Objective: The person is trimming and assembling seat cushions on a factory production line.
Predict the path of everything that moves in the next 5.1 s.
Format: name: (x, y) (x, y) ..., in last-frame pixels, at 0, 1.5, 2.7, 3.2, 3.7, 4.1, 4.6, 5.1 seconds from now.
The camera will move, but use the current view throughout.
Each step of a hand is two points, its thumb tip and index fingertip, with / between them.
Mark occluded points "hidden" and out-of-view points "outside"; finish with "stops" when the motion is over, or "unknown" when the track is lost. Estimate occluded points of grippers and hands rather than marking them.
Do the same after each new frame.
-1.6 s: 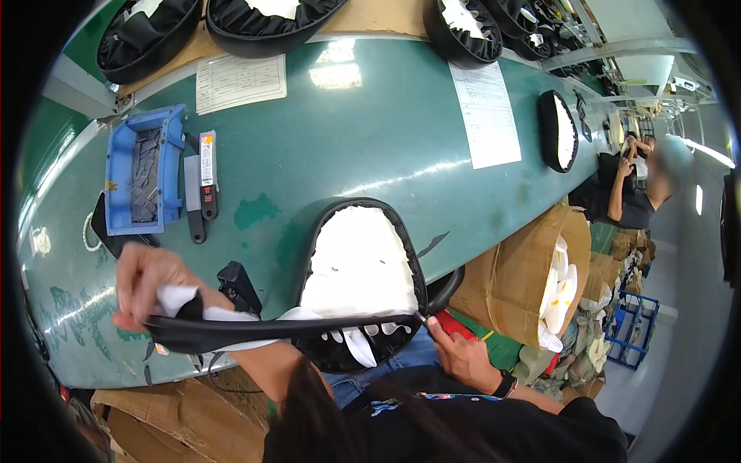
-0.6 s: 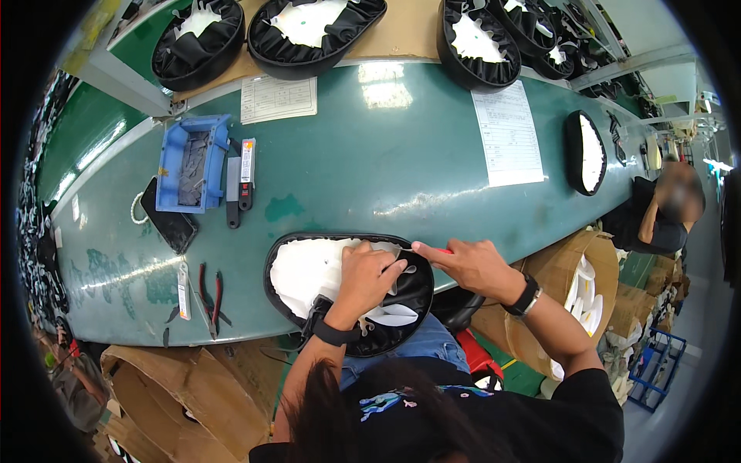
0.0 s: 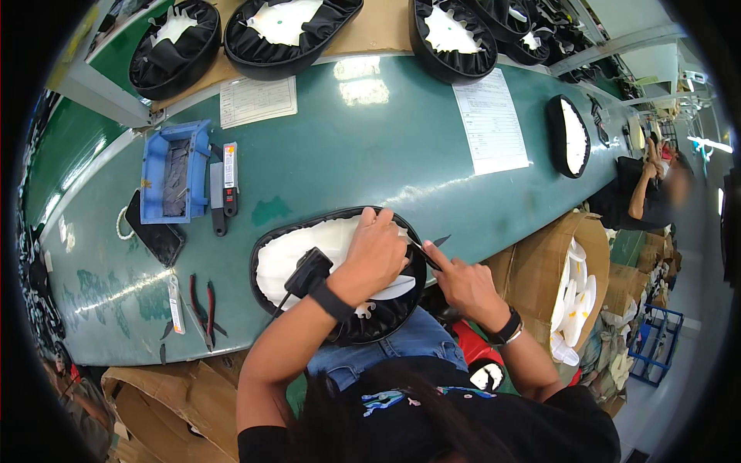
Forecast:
red utility knife: (428, 257) (416, 264) (419, 243) (462, 244) (469, 82) (452, 119) (450, 258) (387, 242)
black seat cushion with white base: (338, 275) (319, 235) (315, 221) (306, 200) (208, 343) (180, 447) hidden hidden
black seat cushion with white base: (453, 35) (453, 35) (453, 35) (453, 35) (435, 33) (431, 68) (354, 290) (348, 285)
left hand: (408, 252)/(397, 246) (337, 233)/(314, 242) (337, 198)/(316, 205) (233, 309)/(245, 297) (232, 356)/(232, 352) (251, 398)/(256, 392) (312, 303)/(288, 297) (345, 245)/(331, 248)
right hand: (437, 277)/(432, 241) (428, 287)/(420, 247) (430, 264)/(422, 226) (442, 262)/(450, 247) (463, 80)/(468, 81) (436, 120)/(439, 120) (440, 276)/(448, 272) (408, 263)/(387, 234)

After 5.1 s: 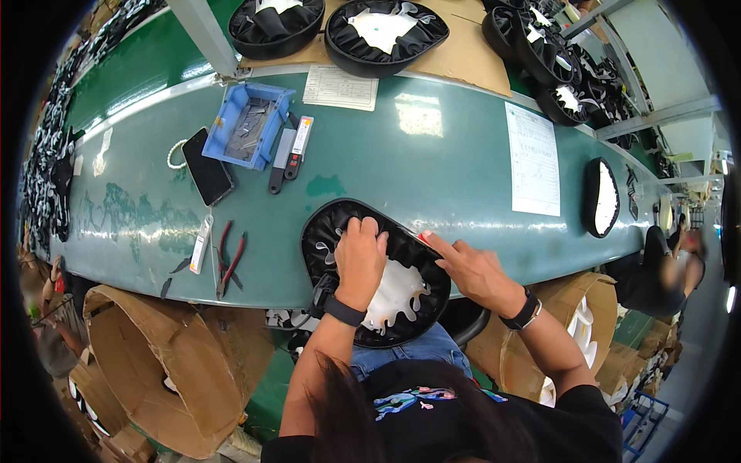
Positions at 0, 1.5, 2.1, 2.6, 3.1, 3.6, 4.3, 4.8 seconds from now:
red utility knife: (426, 238) (439, 281) (444, 269) (449, 268) (446, 261) (445, 258) (443, 287) (444, 247)
black seat cushion with white base: (376, 273) (359, 279) (362, 258) (372, 228) (374, 219) (382, 230) (387, 176) (385, 200)
left hand: (385, 235)/(372, 234) (398, 291)/(370, 282) (413, 267)/(404, 257) (429, 233)/(418, 230) (428, 243)/(412, 239) (357, 211)/(341, 216) (379, 165)/(367, 179) (414, 244)/(404, 231)
right hand: (439, 264)/(428, 230) (454, 303)/(439, 272) (453, 292)/(448, 260) (449, 289)/(458, 255) (445, 285)/(454, 252) (450, 281)/(448, 249) (443, 309)/(450, 275) (453, 268)/(446, 233)

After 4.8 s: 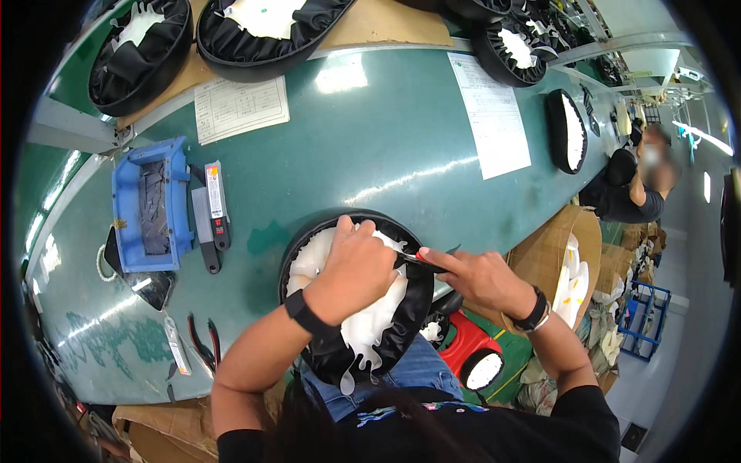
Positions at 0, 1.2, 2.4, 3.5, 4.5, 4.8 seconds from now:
red utility knife: (426, 263) (370, 210) (440, 315) (448, 249) (455, 273) (455, 273)
black seat cushion with white base: (357, 299) (354, 302) (349, 291) (344, 295) (345, 288) (366, 300)
left hand: (393, 273)/(377, 261) (365, 262)/(355, 278) (338, 413)/(318, 400) (419, 266)/(409, 268) (427, 252)/(409, 258) (374, 238)/(357, 256)
right hand: (442, 280)/(425, 248) (387, 246)/(374, 196) (445, 334)/(445, 306) (465, 263)/(452, 237) (456, 295)/(458, 260) (463, 287)/(454, 256)

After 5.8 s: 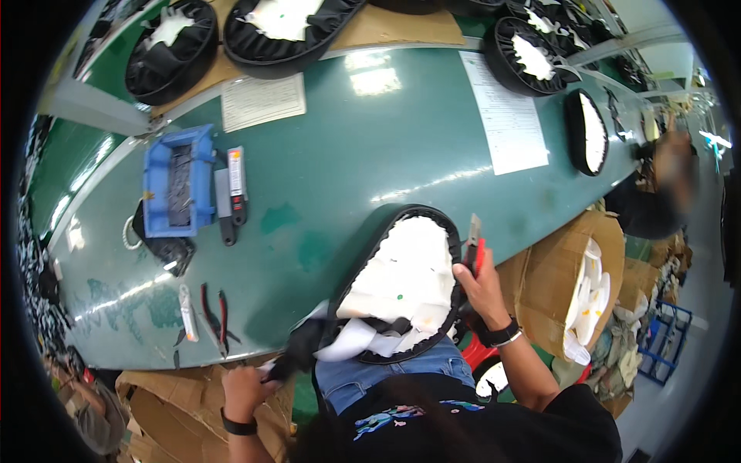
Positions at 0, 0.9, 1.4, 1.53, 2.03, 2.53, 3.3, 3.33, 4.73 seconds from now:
red utility knife: (476, 249) (532, 83) (481, 240) (459, 287) (442, 261) (412, 261) (458, 284) (458, 285) (435, 271)
black seat cushion with white base: (399, 284) (187, 440) (187, 440) (187, 440) (187, 440) (187, 440) hidden hidden hidden
black seat cushion with white base: (527, 57) (522, 54) (436, 178) (391, 277) (376, 308) (377, 300) (362, 312) (359, 313) (333, 283)
left hand: (274, 388)/(259, 385) (233, 396)/(237, 392) (302, 297)/(292, 278) (324, 278)/(299, 256) (379, 273)/(373, 293) (382, 270)/(383, 287) (378, 289)/(358, 295) (383, 292)/(361, 299) (369, 229)/(361, 240)
right hand: (456, 266)/(470, 248) (516, 78)/(520, 82) (464, 242)/(468, 243) (451, 299)/(453, 279) (440, 276)/(438, 245) (436, 279)/(403, 259) (467, 296)/(442, 272) (467, 298)/(443, 273) (439, 288)/(438, 252)

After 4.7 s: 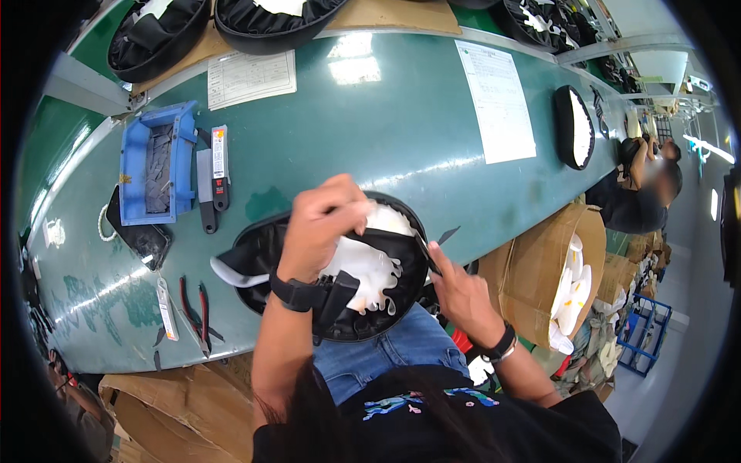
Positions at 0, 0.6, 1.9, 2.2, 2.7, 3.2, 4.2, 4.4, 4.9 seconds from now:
red utility knife: (430, 257) (432, 255) (425, 225) (431, 240) (446, 233) (443, 281) (376, 208) (441, 244) (439, 283)
black seat cushion with white base: (333, 266) (331, 255) (354, 270) (363, 271) (364, 252) (372, 244) (347, 294) (347, 292) (354, 302)
left hand: (369, 209)/(360, 222) (418, 220)/(393, 225) (382, 242)/(364, 249) (389, 195)/(367, 200) (401, 226)/(392, 216) (359, 181)/(335, 192) (406, 276)/(392, 265) (404, 277)/(395, 274) (405, 304)/(387, 306)
right hand: (434, 275)/(434, 237) (432, 276)/(436, 240) (445, 241)/(423, 213) (438, 260)/(428, 222) (455, 254)/(446, 217) (441, 303)/(454, 265) (377, 245)/(376, 193) (439, 261)/(437, 225) (457, 305)/(443, 278)

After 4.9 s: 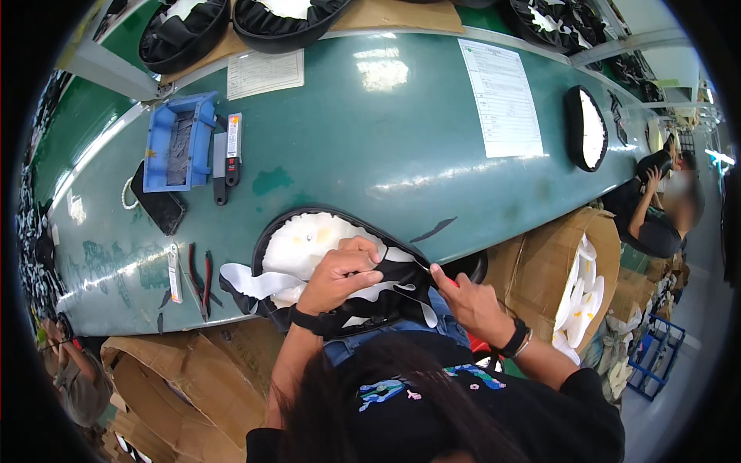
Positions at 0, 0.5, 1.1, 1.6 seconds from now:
red utility knife: (431, 271) (425, 254) (418, 266) (428, 217)
black seat cushion with white base: (338, 275) (333, 264) (313, 236) (345, 255)
left hand: (386, 282)/(370, 283) (411, 272)/(408, 269) (375, 192)/(355, 202) (319, 233)/(308, 241)
right hand: (449, 295)/(434, 265) (436, 273)/(426, 240) (419, 286)/(426, 245) (442, 228)/(419, 198)

